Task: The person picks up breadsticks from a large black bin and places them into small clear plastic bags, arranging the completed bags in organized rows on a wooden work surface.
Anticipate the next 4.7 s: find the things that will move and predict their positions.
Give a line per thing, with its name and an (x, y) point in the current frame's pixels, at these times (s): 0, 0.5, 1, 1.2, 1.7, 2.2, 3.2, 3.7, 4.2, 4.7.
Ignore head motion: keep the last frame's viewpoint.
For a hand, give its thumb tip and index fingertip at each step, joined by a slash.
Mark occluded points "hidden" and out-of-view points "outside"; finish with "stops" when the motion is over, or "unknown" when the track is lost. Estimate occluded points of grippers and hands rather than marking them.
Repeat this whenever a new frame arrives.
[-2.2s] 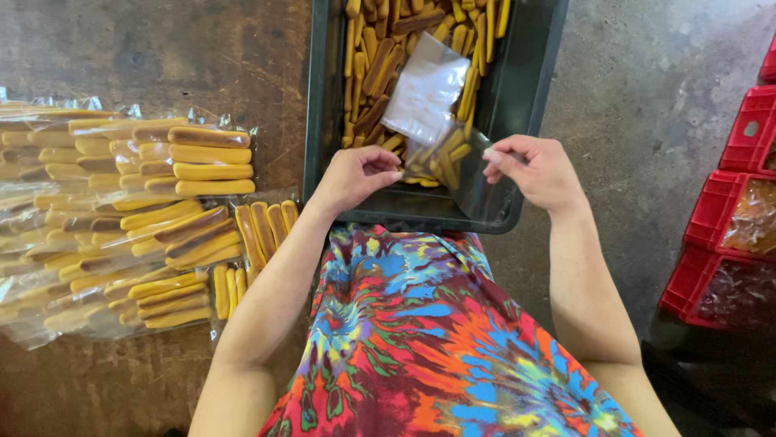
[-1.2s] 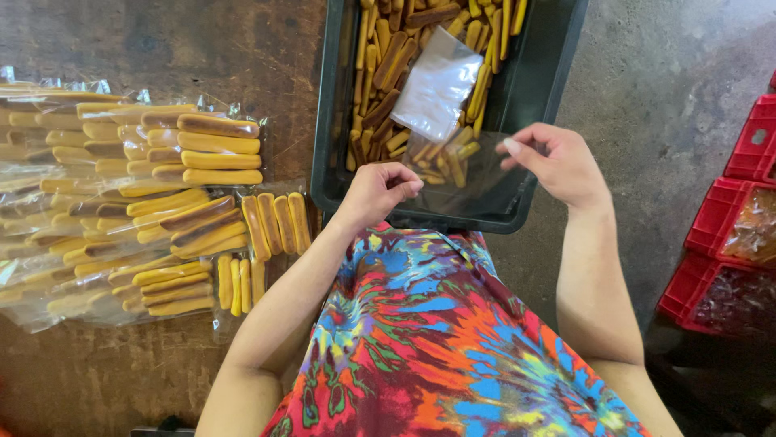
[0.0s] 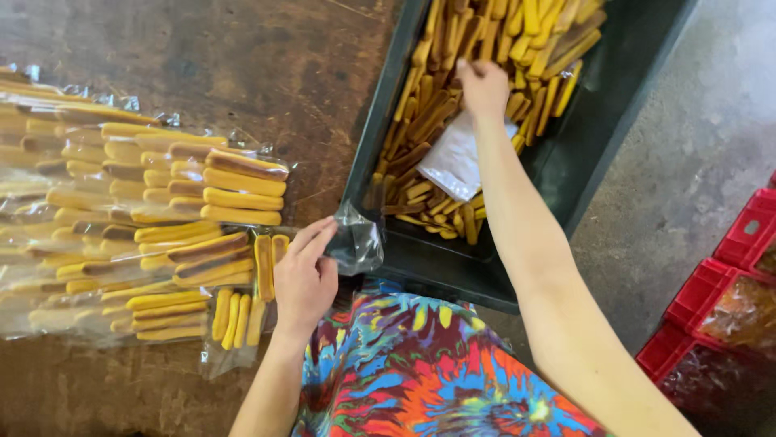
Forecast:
clear plastic bag: (358, 238) (347, 242) (396, 247) (414, 246) (295, 270) (234, 302) (487, 239) (479, 254) (486, 273) (449, 272)
bunch of breadsticks: hidden hidden (486, 170) (513, 195) (435, 146) (452, 184) (488, 267) (477, 251) (484, 279) (445, 284)
left hand: (323, 258)/(334, 227) (312, 262)/(321, 231) (363, 253)/(380, 227) (380, 252)/(399, 226) (263, 273)/(266, 244) (209, 315)/(201, 294) (469, 299)/(505, 276) (477, 262)/(477, 213) (495, 307)/(492, 258) (425, 245)/(430, 242)
right hand: (459, 65)/(466, 72) (431, 63)/(449, 61) (471, 202)/(469, 177) (485, 229)/(487, 201) (427, 170)/(429, 147) (403, 123)/(397, 115) (480, 277)/(478, 257) (488, 280)/(501, 286) (626, 309)/(555, 255) (455, 291)/(449, 254)

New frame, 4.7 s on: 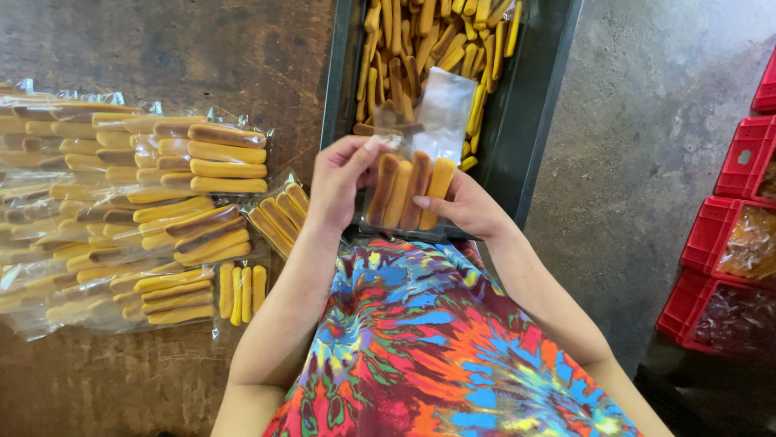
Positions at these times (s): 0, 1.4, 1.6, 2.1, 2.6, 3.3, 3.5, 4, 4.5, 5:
clear plastic bag: (410, 180) (261, 116) (253, 98) (260, 98) (250, 111) (245, 160) (273, 170) (279, 161) (281, 159) (288, 174)
bunch of breadsticks: (409, 192) (267, 118) (259, 98) (266, 100) (256, 114) (253, 157) (275, 163) (279, 158) (281, 157) (288, 173)
clear bag of four browned breadsticks: (281, 218) (274, 210) (261, 212) (238, 227) (191, 245) stops
left hand: (378, 148)/(385, 149) (264, 193)/(249, 189) (304, 221)/(266, 205) (282, 251)/(263, 224) (203, 141)/(151, 138) (227, 195)/(223, 195) (296, 216)/(302, 219) (237, 187)/(235, 188) (214, 164)/(205, 141) (245, 197)/(238, 173)
right hand: (420, 199)/(413, 170) (276, 167)/(261, 127) (275, 153)/(261, 103) (280, 142)/(281, 96) (279, 159)/(271, 122) (293, 182)/(281, 158) (298, 173)/(276, 154) (309, 195)/(288, 182) (286, 197)/(263, 159) (362, 153)/(366, 130)

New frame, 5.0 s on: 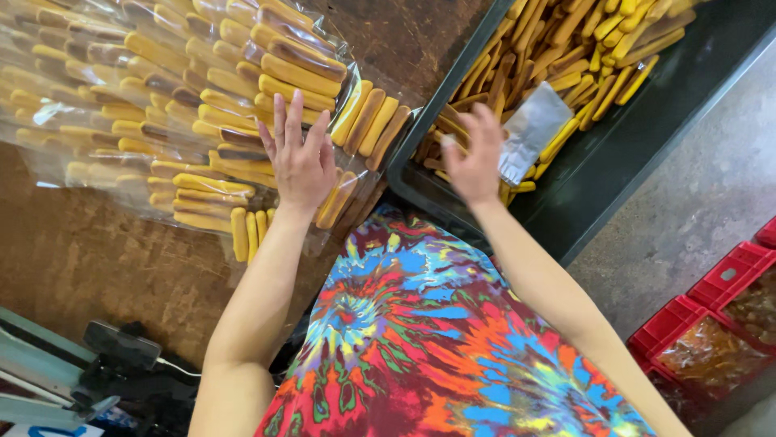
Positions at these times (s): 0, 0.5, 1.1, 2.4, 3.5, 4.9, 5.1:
clear plastic bag: hidden (530, 112) (568, 150) (536, 201) (480, 129) (487, 173) (504, 182)
bunch of breadsticks: hidden hidden hidden hidden hidden (576, 88) (567, 170)
stack of empty plastic bags: (531, 129) (503, 134) (519, 140) stops
left hand: (325, 140)/(331, 114) (384, 227)/(398, 201) (464, 208)/(462, 181) (525, 223)/(509, 220) (455, 134)/(470, 128) (451, 174)/(474, 153) (486, 174)/(509, 147)
right hand: (449, 144)/(464, 122) (519, 145)/(526, 152) (545, 177)/(549, 178) (518, 232)/(519, 219) (486, 146)/(493, 114) (549, 98)/(558, 90) (543, 190)/(544, 178)

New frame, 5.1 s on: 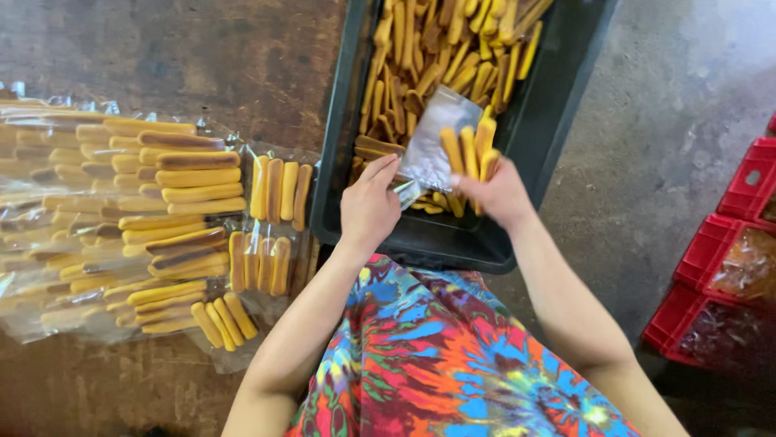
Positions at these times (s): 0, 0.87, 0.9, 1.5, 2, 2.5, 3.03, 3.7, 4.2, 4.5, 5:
clear plastic bag: (407, 192) (479, 189) (480, 187) (492, 253) (457, 202) (433, 228) (420, 235) (268, 189) outside outside outside
bunch of breadsticks: (470, 153) (477, 186) (478, 184) (482, 259) (452, 219) (440, 237) (424, 239) (273, 197) outside hidden hidden
left hand: (389, 191)/(398, 159) (456, 211)/(474, 164) (458, 210)/(476, 162) (477, 291)/(492, 254) (449, 217)/(450, 196) (394, 178)/(409, 185) (377, 199)/(406, 198) (237, 216)/(221, 186) outside unknown
right hand: (455, 181)/(456, 167) (480, 238)/(486, 198) (473, 244)/(473, 205) (557, 216)/(560, 198) (456, 244)/(451, 222) (466, 246)/(455, 228) (435, 254)/(427, 234) (295, 208)/(291, 203) (250, 124)/(252, 100) (268, 135)/(271, 115) (295, 147)/(297, 120)

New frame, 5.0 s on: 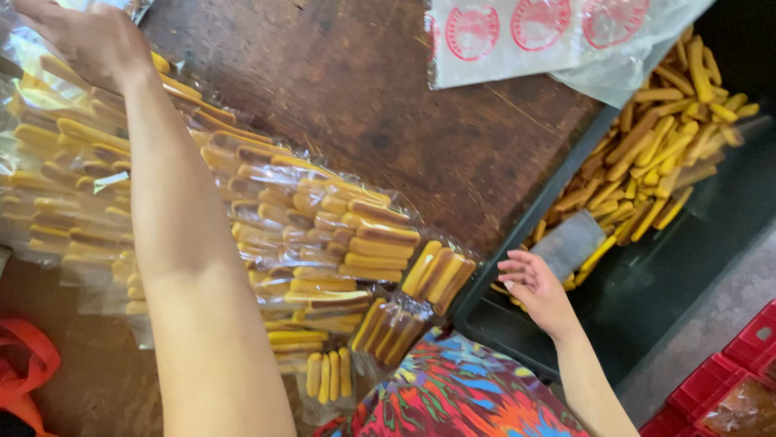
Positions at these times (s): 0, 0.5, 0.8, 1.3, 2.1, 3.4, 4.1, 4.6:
clear plastic bag: hidden hidden hidden hidden (626, 405) (586, 322) (537, 333) (578, 335)
left hand: (81, 1)/outside (413, 209)/(395, 185) (546, 346)/(547, 309) (578, 381)/(572, 355) (610, 411)/(603, 398) (597, 363)/(606, 354) (515, 357)/(523, 331) (548, 353)/(561, 331)
right hand: (507, 283)/(510, 256) (549, 310)/(551, 289) (588, 268)/(615, 256) (621, 250)/(625, 246) (655, 388)/(654, 380) (609, 336)/(614, 320) (592, 205)/(605, 213) (681, 259)/(677, 242)

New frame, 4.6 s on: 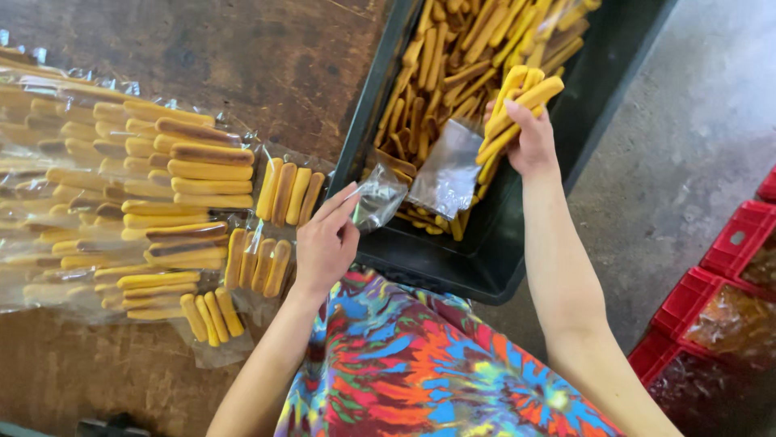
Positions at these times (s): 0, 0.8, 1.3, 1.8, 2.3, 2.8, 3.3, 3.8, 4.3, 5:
clear plastic bag: (378, 198) (446, 208) (434, 213) (423, 204) (429, 193) (465, 248) (465, 227) (473, 268) (484, 232) (474, 225)
bunch of breadsticks: (515, 109) (470, 252) (454, 269) (498, 240) (467, 251) (474, 280) (464, 223) (468, 268) (472, 252) (462, 240)
left hand: (348, 222)/(357, 196) (417, 224)/(432, 201) (403, 230)/(415, 208) (400, 226)/(410, 202) (435, 235)/(451, 207) (438, 274)/(474, 237) (450, 254)/(477, 207) (469, 253)/(456, 198) (470, 258)/(471, 234) (462, 254)/(461, 230)
right hand: (511, 108)/(514, 92) (472, 250)/(459, 231) (455, 278)/(445, 243) (487, 240)/(502, 217) (456, 266)/(471, 241) (464, 262)/(488, 224) (479, 265)/(476, 240) (505, 244)/(507, 260) (495, 286)/(483, 233) (479, 263)/(480, 235)

